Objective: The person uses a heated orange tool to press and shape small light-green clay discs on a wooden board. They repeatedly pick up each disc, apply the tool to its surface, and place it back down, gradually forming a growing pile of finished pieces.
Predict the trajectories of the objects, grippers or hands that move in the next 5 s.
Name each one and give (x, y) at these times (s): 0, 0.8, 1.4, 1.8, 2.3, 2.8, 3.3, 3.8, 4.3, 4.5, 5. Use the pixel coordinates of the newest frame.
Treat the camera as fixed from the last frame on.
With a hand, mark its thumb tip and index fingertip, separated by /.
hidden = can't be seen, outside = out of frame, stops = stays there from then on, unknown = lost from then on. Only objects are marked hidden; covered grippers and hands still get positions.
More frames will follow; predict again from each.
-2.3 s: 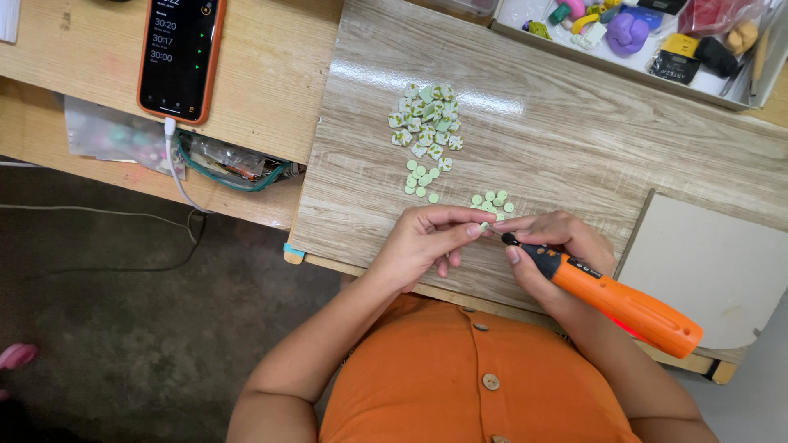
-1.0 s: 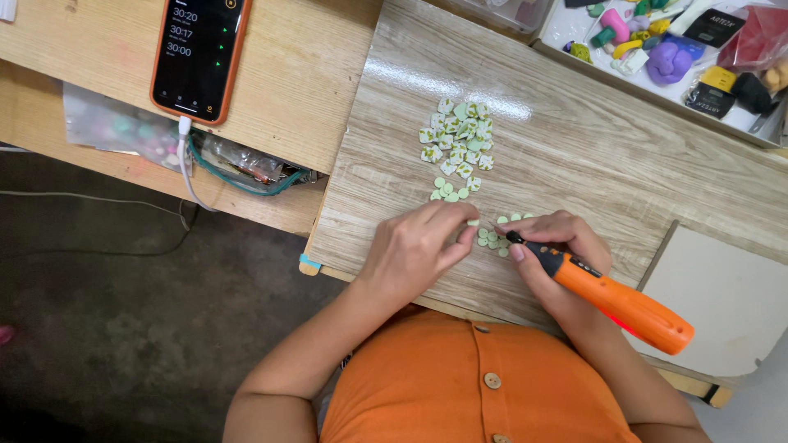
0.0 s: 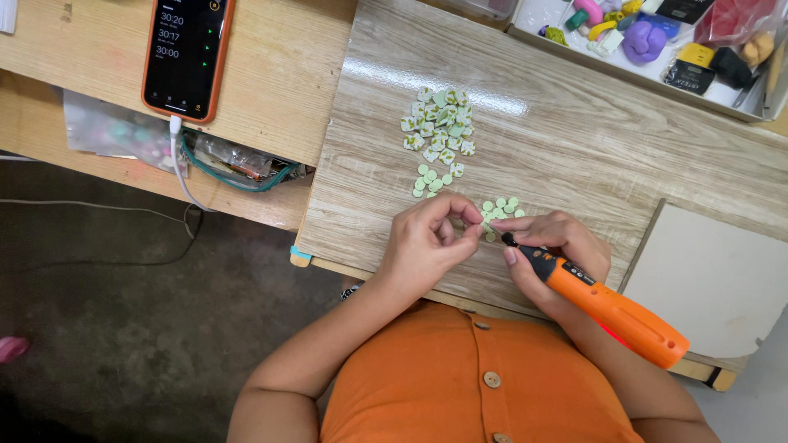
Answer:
orange handheld rotary tool: (596, 300) (601, 297) (555, 257) (558, 258) (581, 278) (595, 297) (595, 303) (598, 305) (579, 277) (578, 269) (583, 282)
small light-green clay disc: hidden hidden hidden (427, 206) (459, 206) (484, 216) (486, 222) (485, 224) hidden hidden hidden
left hand: (473, 230)/(475, 220) (464, 226)/(467, 219) (421, 208)/(434, 190) (418, 216)/(426, 201) (457, 214)/(456, 203) (477, 222)/(472, 216) (477, 227)/(473, 222) (473, 230)/(472, 224) (453, 212)/(450, 190) (447, 189)/(442, 169) (469, 218)/(466, 208)
right hand: (504, 246)/(517, 241) (509, 247)/(522, 242) (468, 219)/(483, 211) (470, 217)/(484, 211) (493, 229)/(505, 225) (506, 242)/(522, 240) (507, 246)/(520, 244) (508, 249)/(521, 247) (493, 227)/(507, 221) (492, 220)/(505, 215) (496, 233)/(508, 230)

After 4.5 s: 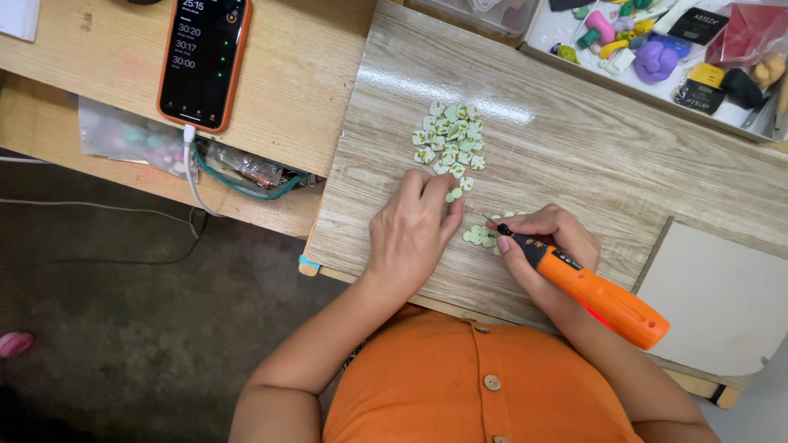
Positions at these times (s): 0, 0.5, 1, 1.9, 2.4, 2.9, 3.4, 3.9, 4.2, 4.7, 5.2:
orange handheld rotary tool: (586, 287) (592, 300) (595, 319) (621, 327) (645, 321) (640, 339) (649, 313) (589, 276) (588, 282) (631, 302) (640, 309)
left hand: (457, 203)/(452, 183) (478, 232)/(475, 222) (485, 243)/(481, 237) (474, 245)/(477, 240) (508, 246)/(510, 225) (499, 248)/(502, 225) (515, 252)/(523, 230) (448, 209)/(432, 174) (451, 207)/(444, 185) (497, 242)/(505, 228) (479, 243)/(495, 228)
right hand: (501, 235)/(514, 231) (505, 248)/(517, 246) (507, 262)/(521, 261) (535, 267)/(549, 265) (565, 260)/(584, 262) (566, 276)/(582, 277) (571, 257)/(586, 256) (503, 231)/(517, 223) (508, 235)/(523, 229) (554, 251)/(571, 245) (562, 257)/(576, 253)

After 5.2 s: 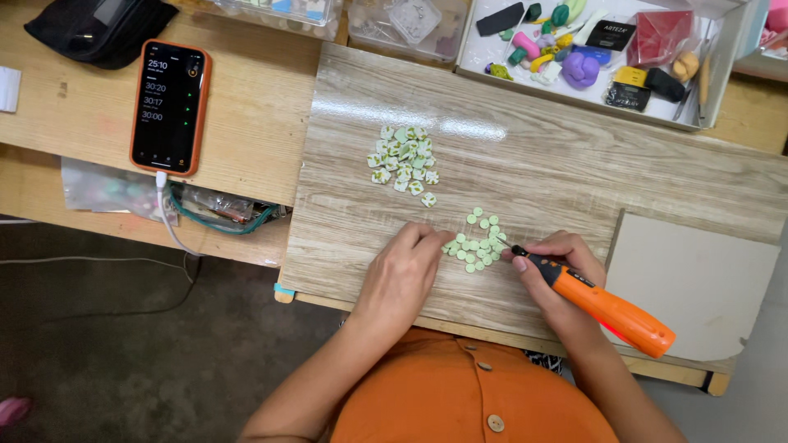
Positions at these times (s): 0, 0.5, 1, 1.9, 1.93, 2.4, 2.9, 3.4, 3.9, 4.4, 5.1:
orange handheld rotary tool: (593, 300) (590, 308) (623, 323) (620, 331) (620, 331) (614, 337) (609, 334) (607, 334) (622, 337) (620, 325) (608, 318)
left hand: (440, 254)/(453, 238) (449, 259)/(449, 246) (475, 262)/(473, 248) (476, 253)/(487, 236) (476, 253)/(487, 237) (480, 261)/(487, 244) (479, 259)/(485, 244) (478, 260)/(484, 245) (479, 258)/(486, 241) (483, 262)/(485, 249) (454, 257)/(462, 246)
right hand: (517, 258)/(530, 253) (512, 267)/(528, 262) (531, 286)/(545, 276) (522, 286)/(541, 275) (521, 286)/(540, 276) (517, 288)/(534, 280) (514, 285)/(528, 278) (512, 285)/(527, 278) (525, 282)/(539, 277) (534, 275)/(551, 269) (523, 274)/(539, 268)

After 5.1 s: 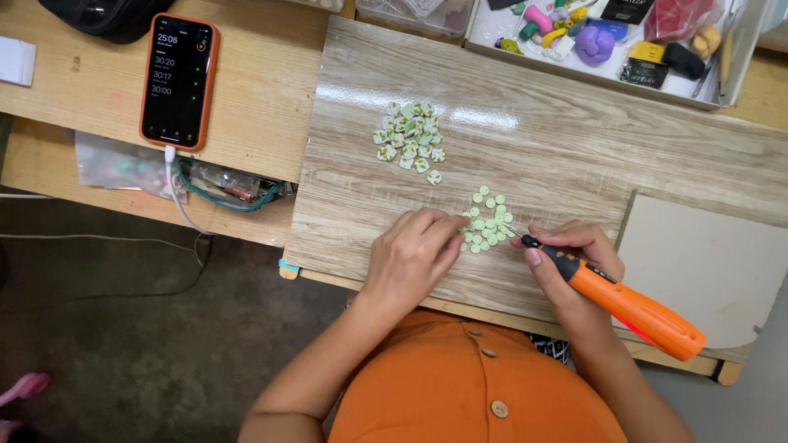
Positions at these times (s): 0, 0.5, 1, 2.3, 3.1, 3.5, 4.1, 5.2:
orange handheld rotary tool: (612, 295) (608, 301) (610, 309) (582, 326) stops
left hand: (456, 234)/(464, 223) (463, 240)/(464, 237) (472, 229)/(480, 215) (479, 239)/(473, 231) stops
right hand: (526, 252)/(542, 245) (523, 255)/(540, 249) (522, 263)/(540, 254) (499, 263)/(515, 262) stops

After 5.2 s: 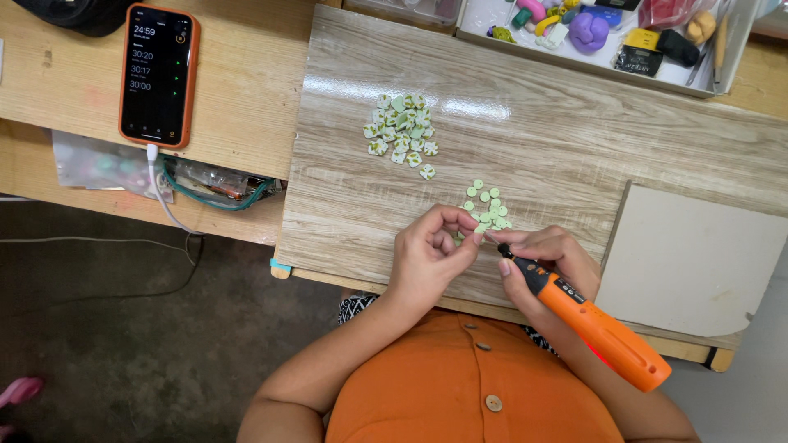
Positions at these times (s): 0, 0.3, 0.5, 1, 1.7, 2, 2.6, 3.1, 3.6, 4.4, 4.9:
orange handheld rotary tool: (585, 317) (584, 316) (582, 315) (589, 313) (590, 310) (587, 311) (603, 321) (590, 321) stops
left hand: (476, 236)/(472, 225) (475, 238)/(472, 228) (475, 238)/(473, 230) (459, 226)/(458, 219) (439, 238)/(444, 221) (438, 235)/(444, 223) (467, 234)/(468, 224) (464, 227)/(476, 222) (470, 233)/(478, 226) unknown

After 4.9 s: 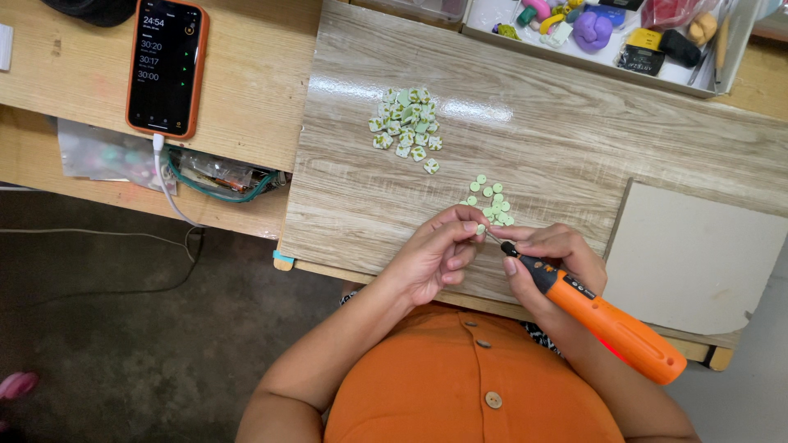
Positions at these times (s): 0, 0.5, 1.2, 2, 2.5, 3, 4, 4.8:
orange handheld rotary tool: (593, 313) (592, 312) (612, 300) (600, 302) (594, 308) (595, 309) (588, 313) (595, 298)
left hand: (475, 226)/(482, 220) (476, 231)/(482, 222) (451, 221)/(455, 207) (469, 233)/(472, 223) (476, 231)/(478, 217) (475, 237)/(472, 222) (477, 238)/(474, 229) (469, 233)/(477, 220)
right hand: (505, 260)/(521, 254) (504, 260)/(520, 254) (532, 244)/(550, 243) (517, 252)/(534, 247) (509, 261)/(525, 252) (506, 261)/(524, 254) (502, 257)/(518, 253) (511, 246)/(529, 244)

